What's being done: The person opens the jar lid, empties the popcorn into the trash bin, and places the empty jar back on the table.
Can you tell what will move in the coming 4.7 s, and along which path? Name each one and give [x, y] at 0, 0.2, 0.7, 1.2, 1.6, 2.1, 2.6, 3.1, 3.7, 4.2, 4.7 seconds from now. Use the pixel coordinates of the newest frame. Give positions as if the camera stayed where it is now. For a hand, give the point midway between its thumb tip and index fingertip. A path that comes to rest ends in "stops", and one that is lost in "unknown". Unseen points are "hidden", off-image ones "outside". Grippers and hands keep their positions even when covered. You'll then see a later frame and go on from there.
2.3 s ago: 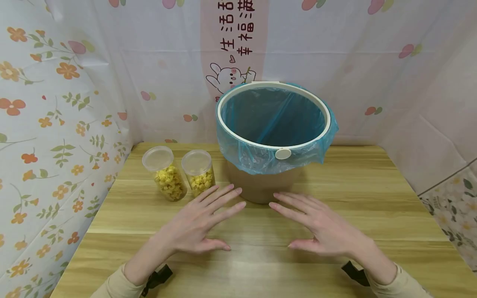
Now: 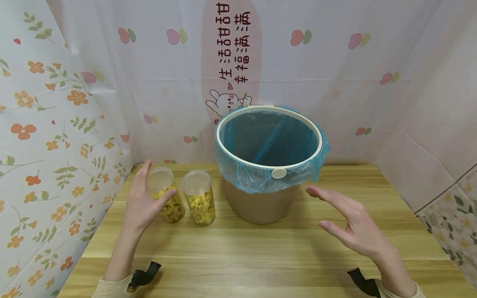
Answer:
clear plastic jar: [168, 198] [168, 198] [168, 198] [159, 196] [158, 193] [164, 193] [186, 203] [212, 212] [243, 227] [247, 234] [239, 230]
clear round jar lid: [160, 178] [160, 178] [160, 178] [154, 175] [155, 173] [167, 180] [191, 190] [220, 201] [258, 217] [272, 225] [279, 227]
yellow popcorn: [171, 206] [171, 206] [171, 206] [161, 202] [161, 197] [174, 203] [190, 218] [210, 223] [242, 232] [247, 240] [230, 233]
left hand: [164, 176] [162, 178] [161, 179] [156, 176] [158, 179] [169, 183] [192, 191] [220, 203] [255, 220] [269, 227] [274, 229]
right hand: [316, 206] [318, 205] [323, 201] [327, 199] [331, 198] [336, 194] [337, 192] [328, 194] [310, 207] [287, 220] [274, 226]

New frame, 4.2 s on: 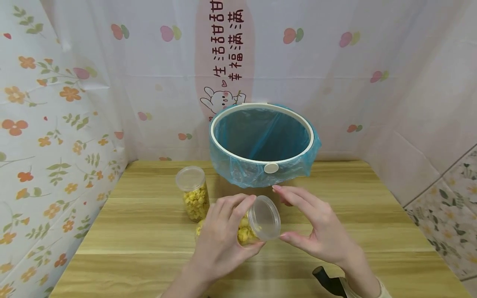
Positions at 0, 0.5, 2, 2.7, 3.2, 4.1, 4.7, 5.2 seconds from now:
clear plastic jar: [240, 227] [232, 223] [246, 210] [244, 208] stops
clear round jar lid: [265, 218] [271, 220] [286, 203] stops
yellow popcorn: [238, 230] [223, 225] [248, 214] [246, 211] stops
left hand: [262, 220] [267, 222] [257, 210] [254, 208] stops
right hand: [279, 213] [266, 219] [283, 201] [284, 200] [284, 205] [284, 206] [284, 200] [284, 206]

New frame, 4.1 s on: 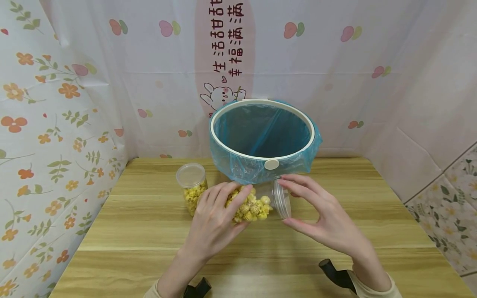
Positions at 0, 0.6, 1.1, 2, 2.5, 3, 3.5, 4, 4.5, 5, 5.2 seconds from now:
clear plastic jar: [243, 205] [243, 205] [243, 205] [244, 206] [244, 206] [244, 206] [242, 203] [238, 200] [230, 192] [224, 188] [221, 186]
clear round jar lid: [282, 199] [284, 199] [283, 200] [293, 199] [306, 193] [320, 190] [322, 194] [323, 208] [320, 214] stops
yellow popcorn: [245, 208] [246, 208] [245, 207] [246, 208] [247, 209] [247, 208] [243, 206] [237, 203] [228, 195] [221, 191] [219, 189]
left hand: [253, 204] [254, 205] [253, 205] [253, 206] [253, 206] [252, 205] [248, 204] [242, 200] [232, 193] [226, 189] [225, 187]
right hand: [285, 203] [285, 197] [285, 203] [294, 202] [310, 193] [325, 191] [323, 193] [321, 208] [319, 214] stops

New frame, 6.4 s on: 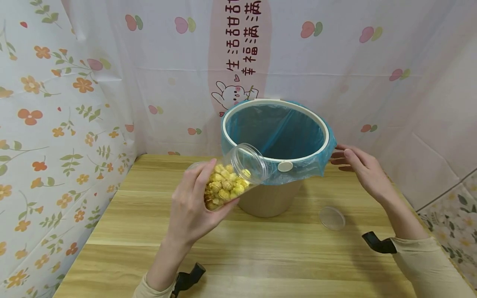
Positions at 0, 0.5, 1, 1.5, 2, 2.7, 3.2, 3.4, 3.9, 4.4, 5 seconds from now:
clear plastic jar: [227, 181] [223, 176] [217, 163] [212, 149] [210, 132] [214, 115] [213, 107] [215, 105] [216, 102] [220, 100] [221, 99]
yellow popcorn: [224, 185] [220, 179] [214, 168] [208, 155] [207, 136] [213, 121] [216, 113] [218, 112] [227, 109] [231, 108] [234, 109]
left hand: [230, 181] [224, 176] [220, 164] [213, 151] [211, 133] [218, 117] [222, 107] [223, 106] [228, 106] [231, 103] [232, 102]
right hand: [342, 150] [334, 135] [326, 137] stops

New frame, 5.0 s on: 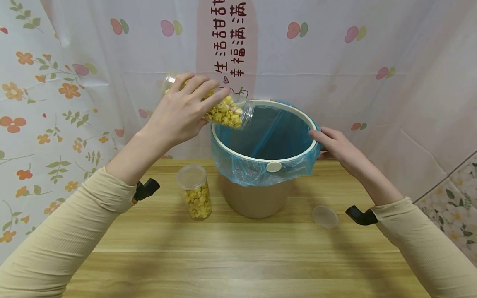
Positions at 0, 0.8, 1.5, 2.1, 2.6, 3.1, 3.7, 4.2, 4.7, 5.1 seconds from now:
clear plastic jar: [208, 101] [208, 100] [211, 99] [215, 97] [218, 98] [220, 97] stops
yellow popcorn: [221, 111] [228, 115] [229, 117] [231, 116] [234, 118] [235, 118] [237, 119] [246, 134] hidden hidden
left hand: [219, 104] [217, 100] [220, 100] [226, 97] [228, 99] [229, 101] [231, 102] [232, 102] [234, 103] [230, 100]

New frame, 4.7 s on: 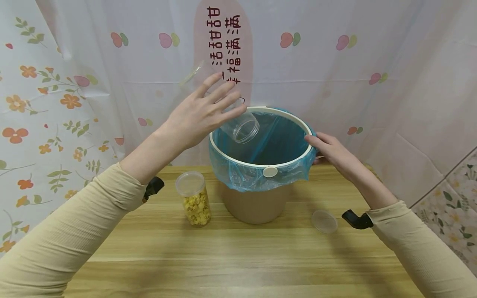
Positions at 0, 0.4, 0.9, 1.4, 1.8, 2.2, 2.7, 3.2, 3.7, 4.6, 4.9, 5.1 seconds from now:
clear plastic jar: [220, 103] [218, 103] [207, 109] [200, 114] [198, 117] [185, 120] [167, 132] [158, 147] [158, 161] [166, 178] [169, 181] [169, 181]
left hand: [230, 110] [225, 107] [215, 104] [206, 111] [199, 118] [183, 124] [167, 138] [162, 148] [161, 163] [168, 178] stops
right hand: [308, 139] [308, 139] [309, 140] [311, 140] [312, 145] [315, 159] [312, 172] [310, 178] [309, 187] [305, 197] stops

